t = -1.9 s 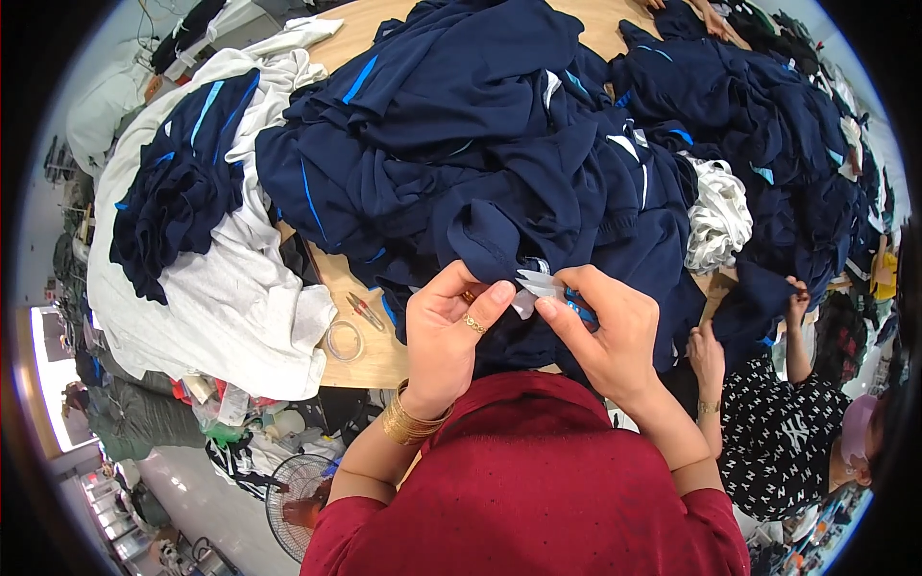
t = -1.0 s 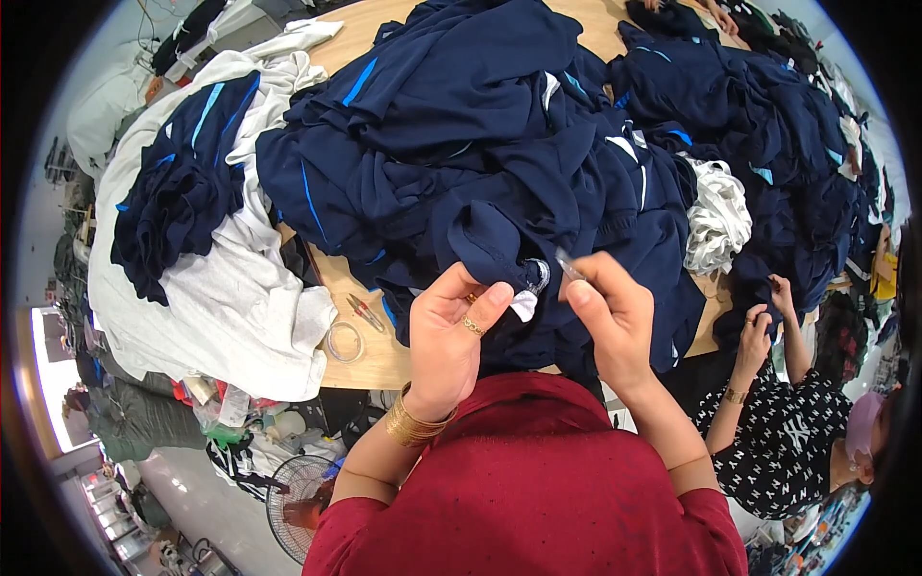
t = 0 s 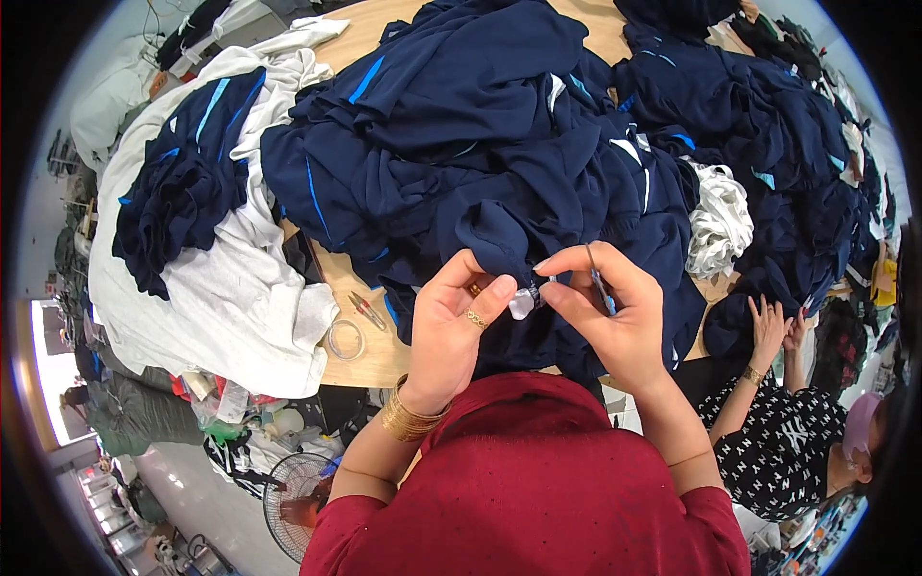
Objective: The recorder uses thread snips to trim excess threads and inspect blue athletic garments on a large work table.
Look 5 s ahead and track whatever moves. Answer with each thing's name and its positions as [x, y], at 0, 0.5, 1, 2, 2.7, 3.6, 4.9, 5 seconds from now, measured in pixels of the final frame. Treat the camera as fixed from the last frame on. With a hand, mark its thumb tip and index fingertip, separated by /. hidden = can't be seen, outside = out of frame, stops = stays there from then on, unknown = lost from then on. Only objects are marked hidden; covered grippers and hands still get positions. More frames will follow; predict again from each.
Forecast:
blue-handled thread snips: [602, 288] [632, 265] [592, 289] [597, 284] [612, 291] [585, 307] stops
navy shorts with white stripes: [516, 256] [526, 266] [519, 267] [509, 273] [507, 277] [511, 278] stops
left hand: [508, 281]/[507, 258] [524, 285]/[528, 251] [520, 277]/[511, 257] [521, 313]/[515, 287] [521, 315]/[515, 307] [526, 324]/[523, 314] stops
right hand: [550, 289]/[551, 272] [576, 282]/[575, 236] [539, 318]/[544, 282] [545, 309]/[552, 293] [580, 310]/[587, 252] [565, 321]/[585, 302] stops

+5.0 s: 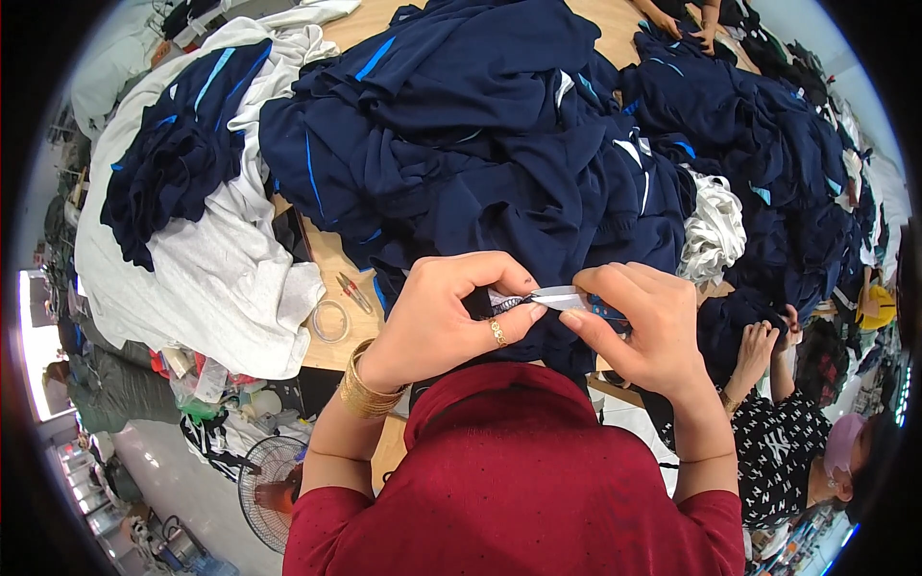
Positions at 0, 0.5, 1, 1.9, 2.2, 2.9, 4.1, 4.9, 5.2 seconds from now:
blue-handled thread snips: [585, 302] [592, 271] [612, 252] [634, 299] [638, 307] [701, 159] [718, 299] [693, 194] [668, 216]
navy shorts with white stripes: [519, 259] [519, 256] [526, 258] [526, 258] [522, 259] [571, 260] [543, 274] [518, 147] [528, 143]
left hand: [532, 310]/[525, 295] [531, 310]/[527, 293] [518, 291]/[513, 303] [507, 266]/[514, 259] [488, 242]/[495, 232] [505, 295]/[515, 287] [423, 254]/[437, 227] [382, 172]/[373, 164] [385, 124]/[365, 114]
right hand: [568, 313]/[588, 294] [583, 284]/[584, 266] [568, 243]/[569, 230] [580, 292]/[585, 271] [580, 302]/[578, 278] [655, 147]/[667, 171] [700, 302]/[695, 286] [673, 191]/[670, 191] [649, 211]/[647, 217]

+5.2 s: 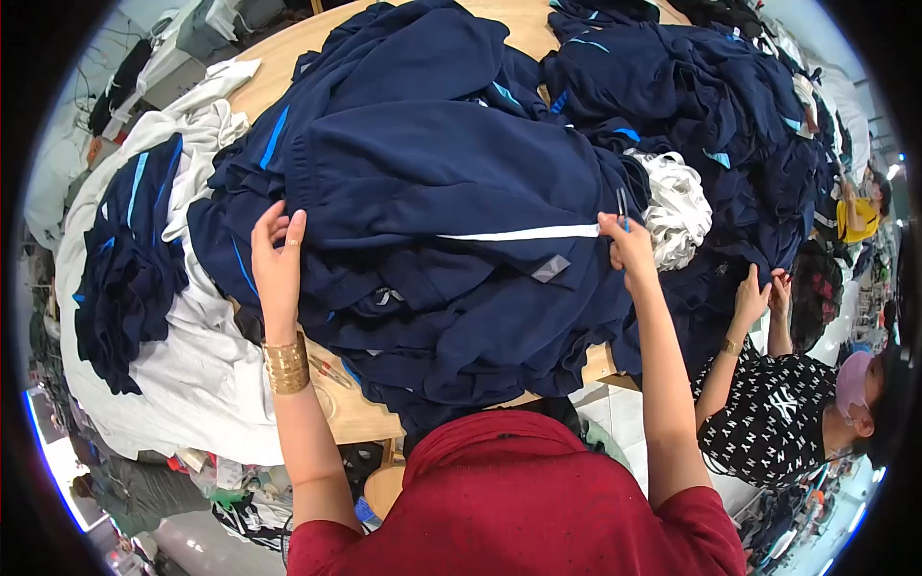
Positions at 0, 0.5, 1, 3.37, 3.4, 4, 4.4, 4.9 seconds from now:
blue-handled thread snips: [624, 216] [669, 222] [672, 230] [653, 283] [652, 285] [667, 306] [623, 189] [564, 303]
navy shorts with white stripes: [454, 187] [445, 205] [445, 215] [460, 227] [459, 228] [482, 254] [485, 256] [477, 250]
left hand: [301, 215]/[281, 205] [291, 231]/[286, 240] [307, 257]/[310, 264] [321, 313]/[330, 313] [323, 316]/[331, 316] [367, 352]/[354, 327] [373, 279]/[359, 263] [507, 225]/[515, 213]
right hand: [602, 216]/[602, 221] [660, 202]/[663, 220] [661, 213]/[660, 224] [633, 278]/[641, 287] [634, 281]/[642, 293] [651, 307]/[648, 309] [600, 187]/[616, 168] [566, 300]/[560, 281]

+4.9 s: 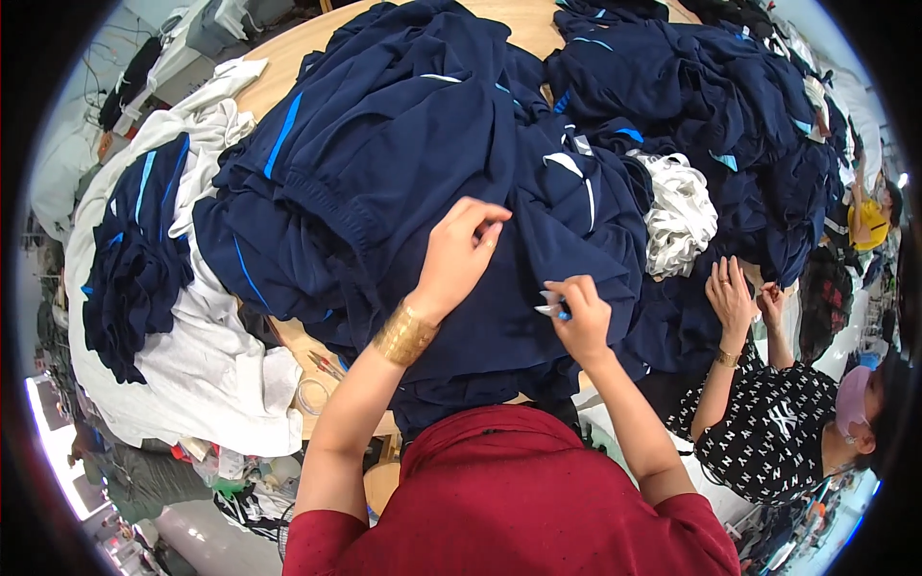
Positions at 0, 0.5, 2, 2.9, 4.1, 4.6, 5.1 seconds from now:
blue-handled thread snips: [558, 307] [518, 325] [691, 241] [569, 135] [712, 191] [657, 219] [600, 218]
navy shorts with white stripes: [468, 252] [467, 255] [461, 273] [472, 276] [459, 287] [469, 330] [465, 337]
left hand: [497, 227]/[505, 215] [474, 175]/[467, 181] [347, 340]/[357, 339] [358, 301]/[357, 310] [290, 357]/[293, 331] [329, 366]/[328, 340] [345, 383]/[334, 347]
right hand: [560, 304]/[553, 285] [525, 315]/[521, 302] [672, 240]/[671, 235] [545, 142]/[563, 132] [681, 176]/[677, 180] [642, 233]/[651, 212] [583, 237]/[592, 202]

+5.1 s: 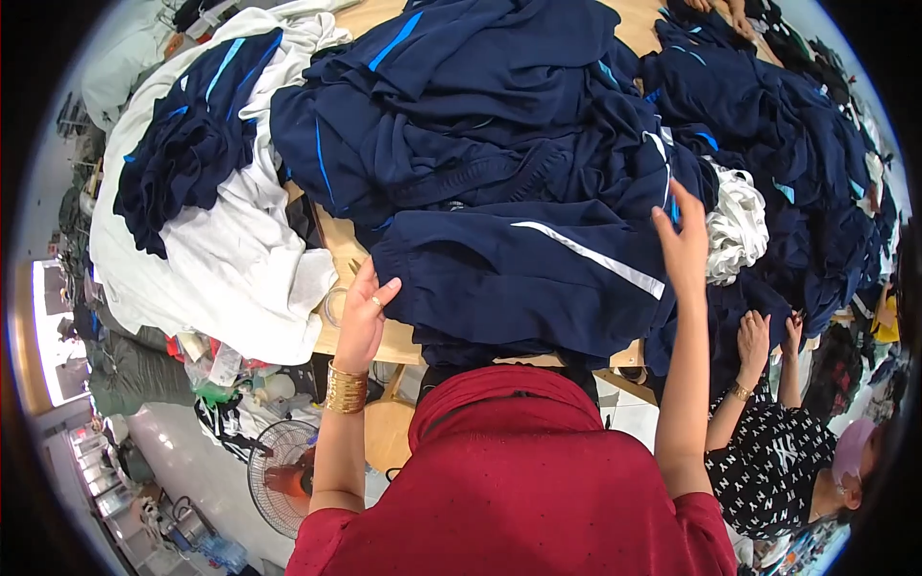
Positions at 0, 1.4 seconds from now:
navy shorts with white stripes: [519, 281] [588, 297]
left hand: [397, 283]/[394, 245] [509, 307]/[540, 291]
right hand: [660, 211]/[674, 182] [648, 299]/[647, 297]

